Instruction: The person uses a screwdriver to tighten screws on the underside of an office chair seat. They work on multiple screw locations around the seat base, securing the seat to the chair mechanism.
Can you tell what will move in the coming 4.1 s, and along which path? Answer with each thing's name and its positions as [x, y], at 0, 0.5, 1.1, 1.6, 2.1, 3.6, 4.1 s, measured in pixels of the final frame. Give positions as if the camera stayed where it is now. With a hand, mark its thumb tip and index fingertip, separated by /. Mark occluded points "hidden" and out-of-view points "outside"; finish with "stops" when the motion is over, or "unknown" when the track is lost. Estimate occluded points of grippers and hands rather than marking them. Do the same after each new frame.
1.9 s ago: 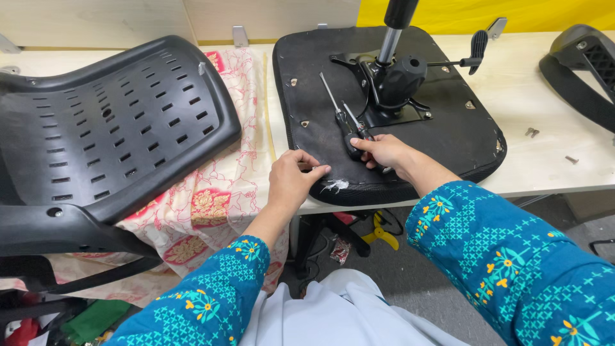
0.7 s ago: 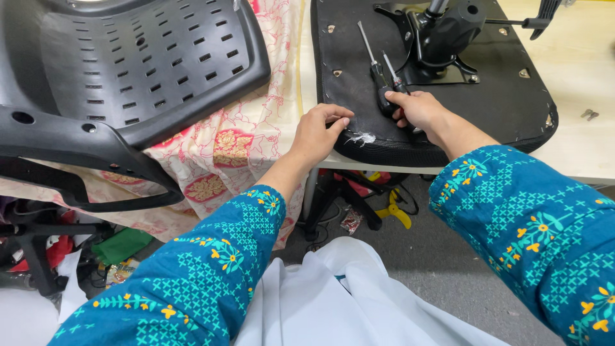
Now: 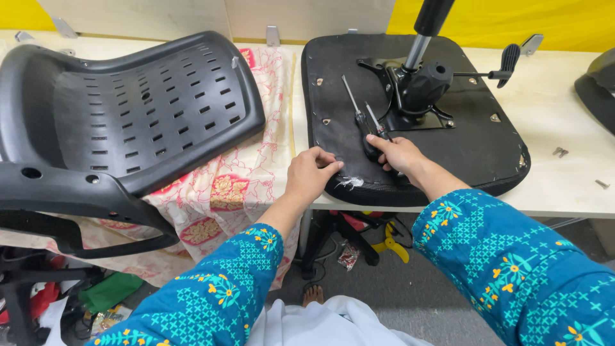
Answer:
left hand: [339, 165]/[330, 164] [346, 172]/[331, 164] [334, 173]/[341, 170] [342, 168]/[330, 171] [329, 173]/[336, 158] [337, 160]/[328, 161] [337, 168]/[334, 165]
right hand: [369, 139]/[378, 153] [367, 151]/[379, 160] [365, 145]/[380, 159] [364, 145]/[380, 156] [365, 144]/[380, 156] [376, 152]/[380, 159] [370, 152]/[376, 165]

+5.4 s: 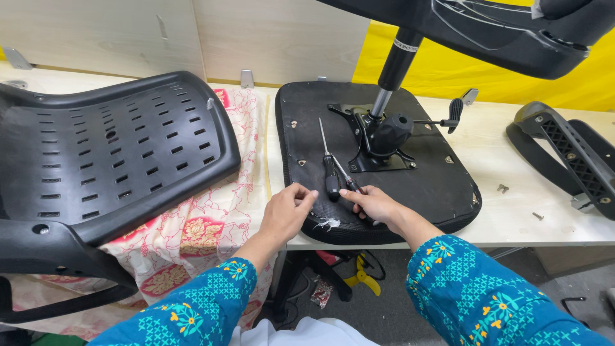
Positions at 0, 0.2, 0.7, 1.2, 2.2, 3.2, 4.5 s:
left hand: [313, 196]/[306, 200] [319, 204]/[306, 204] [312, 206]/[315, 196] [322, 210]/[312, 194] [316, 205]/[302, 203] [321, 204]/[319, 193] [313, 208]/[313, 203]

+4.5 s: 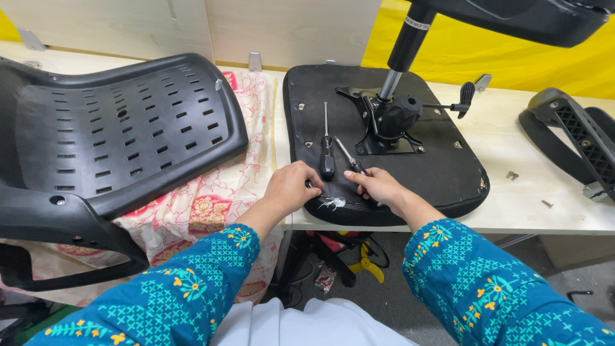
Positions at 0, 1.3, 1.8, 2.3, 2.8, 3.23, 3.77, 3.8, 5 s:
left hand: [318, 193]/[318, 188] [323, 193]/[311, 189] [318, 195]/[316, 185] [318, 195]/[319, 191] [324, 195]/[314, 188] [307, 189]/[320, 184] [317, 198]/[305, 187] [315, 198]/[304, 187] [318, 196]/[310, 192]

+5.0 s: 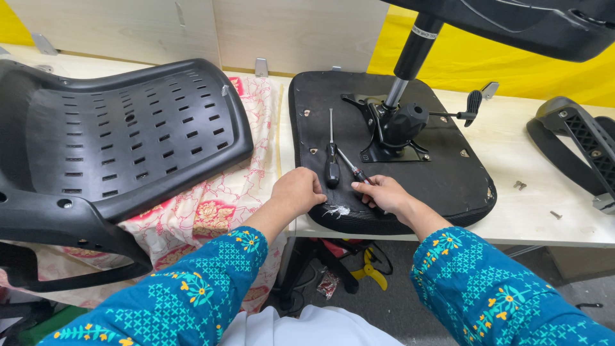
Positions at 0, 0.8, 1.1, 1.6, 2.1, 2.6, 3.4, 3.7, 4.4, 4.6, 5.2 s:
left hand: [321, 201]/[314, 197] [321, 199]/[322, 195] [327, 190]/[320, 182] [318, 197]/[325, 196] [315, 199]/[324, 202] [319, 201]/[310, 197] [320, 202]/[322, 196] [324, 200]/[311, 191] [326, 203]/[312, 198] [322, 200]/[315, 198] [321, 198]/[312, 187]

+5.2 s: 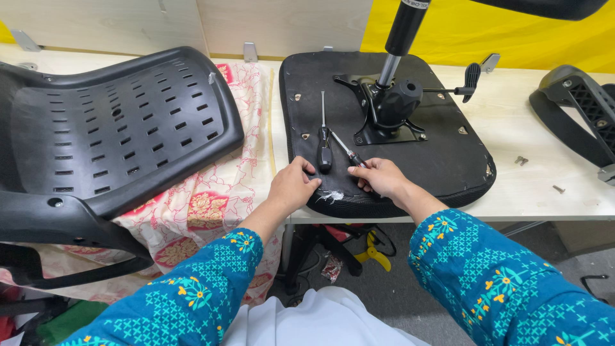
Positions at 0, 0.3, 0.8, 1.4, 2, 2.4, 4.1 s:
left hand: [319, 182]/[310, 172] [316, 188]/[310, 171] [320, 180]/[312, 168] [326, 183]/[309, 169] [325, 183]/[309, 172] [320, 187]/[314, 178] [330, 205]/[314, 187]
right hand: [350, 169]/[357, 176] [351, 169]/[358, 176] [352, 168]/[359, 173] [350, 168]/[358, 173] [352, 169]/[358, 174] [354, 166]/[357, 176] [471, 180]/[478, 180]

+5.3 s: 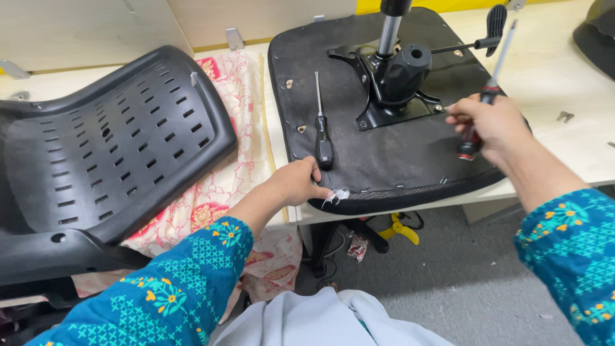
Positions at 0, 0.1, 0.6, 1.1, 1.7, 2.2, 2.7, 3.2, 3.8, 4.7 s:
red and black handled screwdriver: [489, 91] [457, 112] [395, 157] [402, 157] [387, 149] [387, 146] [383, 146] [384, 143] [333, 110] [310, 103]
small metal screw: [446, 109] [417, 128] [371, 173] [372, 170] [331, 146] [300, 128] [305, 128] [305, 127] [307, 123] [307, 123]
left hand: [330, 197]/[313, 178] [329, 196]/[313, 177] [325, 188]/[312, 181] [315, 184]/[312, 178] [355, 175]/[352, 158] [300, 130]/[298, 118] [304, 130]/[306, 123] [312, 139]/[305, 123] [321, 142]/[299, 121] [322, 143]/[303, 122]
right hand: [454, 108]/[459, 109] [425, 127]/[426, 129] [372, 172]/[384, 175] [376, 168]/[387, 173] [355, 158]/[374, 163] [362, 142]/[364, 158] [362, 147]/[364, 161] [363, 141]/[366, 159] [352, 118]/[342, 91] [320, 104]/[315, 93]

